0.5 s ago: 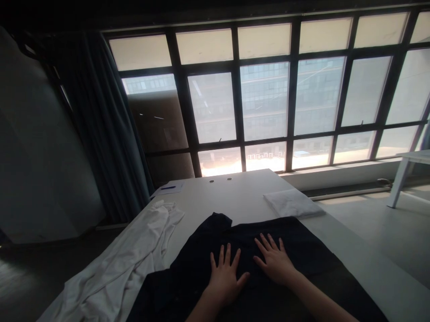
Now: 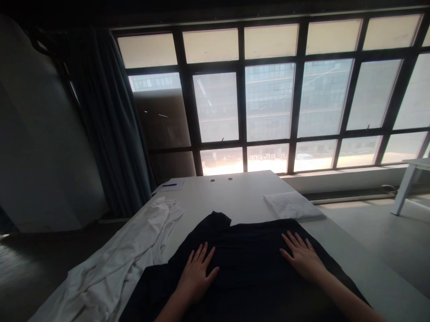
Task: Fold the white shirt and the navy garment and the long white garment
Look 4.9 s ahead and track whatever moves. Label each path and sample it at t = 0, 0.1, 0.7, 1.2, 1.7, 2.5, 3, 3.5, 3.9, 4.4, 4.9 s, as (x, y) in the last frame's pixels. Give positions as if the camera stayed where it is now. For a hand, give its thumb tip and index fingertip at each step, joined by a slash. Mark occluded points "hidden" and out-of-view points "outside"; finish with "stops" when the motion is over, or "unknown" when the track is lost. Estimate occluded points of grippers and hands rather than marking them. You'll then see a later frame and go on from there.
navy garment: (249, 274) (249, 274) (247, 271) (246, 270) (242, 260) (243, 254) (245, 257) stops
left hand: (219, 268)/(214, 247) (211, 269)/(207, 248) (196, 263)/(188, 249) (196, 262)/(188, 248) (198, 241)/(189, 232) (197, 232)/(196, 233) (202, 236)/(203, 240) (194, 286)/(196, 261) (193, 272)/(195, 255) (191, 272)/(195, 259) (190, 278)/(187, 287)
right hand: (280, 251)/(282, 235) (287, 250)/(289, 234) (294, 246)/(294, 232) (293, 244)/(291, 229) (280, 220)/(279, 205) (254, 243)/(253, 231) (294, 254)/(294, 237) (293, 253)/(293, 236) (294, 246)/(294, 234) outside unknown

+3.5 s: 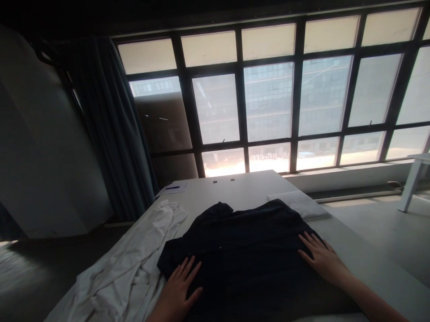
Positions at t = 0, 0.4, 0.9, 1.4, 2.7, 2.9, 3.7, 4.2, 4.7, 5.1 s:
navy garment: (251, 258) (252, 255) (253, 256) (253, 255) (252, 256) (252, 255) (250, 253) (249, 252) (247, 250) (246, 243)
left hand: (200, 288)/(202, 263) (199, 274)/(201, 257) (197, 274)/(201, 261) (196, 280)/(194, 289) (226, 318)/(223, 300) (228, 308)/(226, 303) (218, 316)/(225, 276) (196, 297)/(209, 291) (186, 291)/(188, 283) (183, 269)/(184, 268)
right hand: (299, 253)/(299, 236) (300, 247)/(300, 234) outside unknown

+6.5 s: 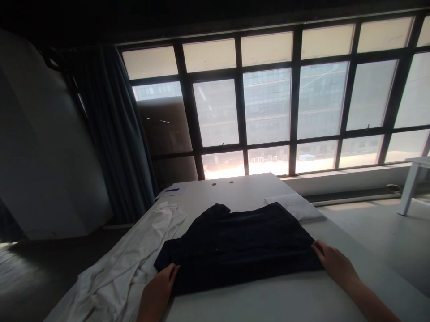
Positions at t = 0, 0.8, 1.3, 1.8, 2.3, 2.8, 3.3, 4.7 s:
navy garment: (239, 249) (238, 249) (238, 249) (238, 249) (239, 249) (238, 249) (238, 249) (249, 279)
left hand: (178, 268)/(176, 277) (230, 251)/(227, 255) (227, 252)/(227, 255) (233, 259)/(234, 249) (255, 274)/(255, 253) (253, 270)/(247, 247) unknown
right hand: (314, 247)/(314, 250) (313, 246)/(314, 248) (312, 244)/(309, 244) (313, 245)/(309, 245) (276, 266)/(269, 250) (292, 250)/(293, 234) (278, 264)/(275, 245) (304, 274)/(308, 274)

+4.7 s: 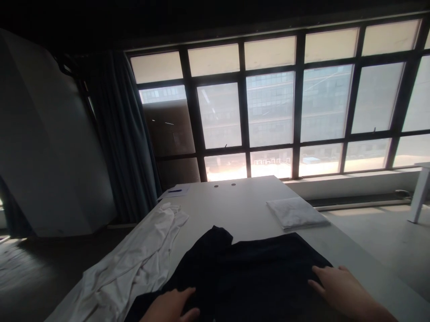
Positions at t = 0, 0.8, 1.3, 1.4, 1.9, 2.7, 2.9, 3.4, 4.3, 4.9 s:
left hand: (193, 310)/(195, 289) (203, 244)/(198, 235) (204, 245)/(203, 243) (204, 243)/(205, 243) (203, 254)/(204, 250) (191, 259)/(197, 255) (193, 251)/(196, 245) (192, 245)/(193, 248) (222, 291)/(221, 249) (224, 270)/(219, 248)
right hand: (307, 281)/(310, 281) (227, 246)/(224, 243) (226, 247)/(228, 234) (226, 247)/(228, 233) (220, 245)/(226, 234) (231, 248)/(226, 244) (232, 257)/(229, 249) (234, 247)/(229, 243) (223, 265)/(222, 242) (230, 257)/(232, 241)

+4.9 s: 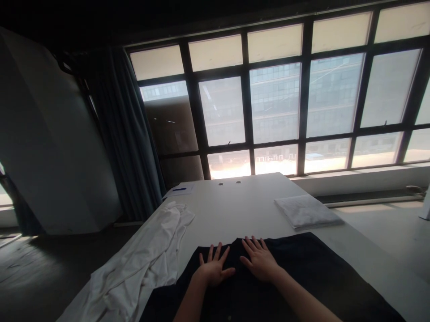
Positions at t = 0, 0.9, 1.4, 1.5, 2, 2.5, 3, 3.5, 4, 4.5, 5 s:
navy garment: (255, 283) (258, 282) (256, 282) (257, 282) (257, 277) (261, 288) stops
left hand: (234, 271)/(228, 248) (199, 248)/(198, 250) (206, 243)/(202, 247) (208, 241)/(203, 246) (207, 236)/(206, 242) (202, 255)/(202, 256) (221, 273)/(222, 259) (251, 278)/(249, 276) (260, 277)/(258, 263) (259, 273)/(249, 249) (215, 274)/(204, 253)
right hand: (240, 257)/(241, 241) (318, 237)/(316, 231) (314, 239)/(313, 236) (314, 240)/(315, 239) (314, 228)/(310, 225) (320, 237)/(320, 234) (327, 257)/(329, 249) (339, 264)/(337, 255) (315, 250)/(316, 247) (267, 272)/(263, 253) (321, 259)/(322, 243)

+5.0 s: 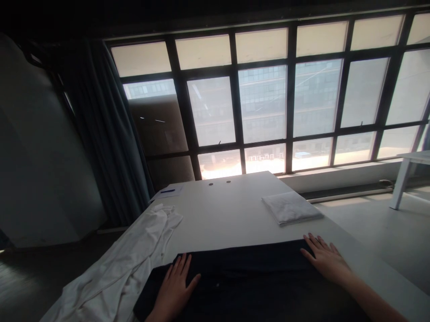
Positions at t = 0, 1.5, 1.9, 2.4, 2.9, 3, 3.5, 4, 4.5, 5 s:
navy garment: (249, 284) (250, 284) (251, 284) (250, 283) (250, 283) (250, 283) (250, 282) (260, 278) (279, 274) (279, 274)
right hand: (302, 253)/(303, 237) (313, 247)/(318, 252) (315, 245)/(319, 249) (277, 273)/(272, 251) (270, 267)/(268, 250) (253, 278)/(249, 256) (216, 303)/(214, 274) (220, 296)/(219, 263) (251, 235)/(243, 242) (235, 247)/(235, 241)

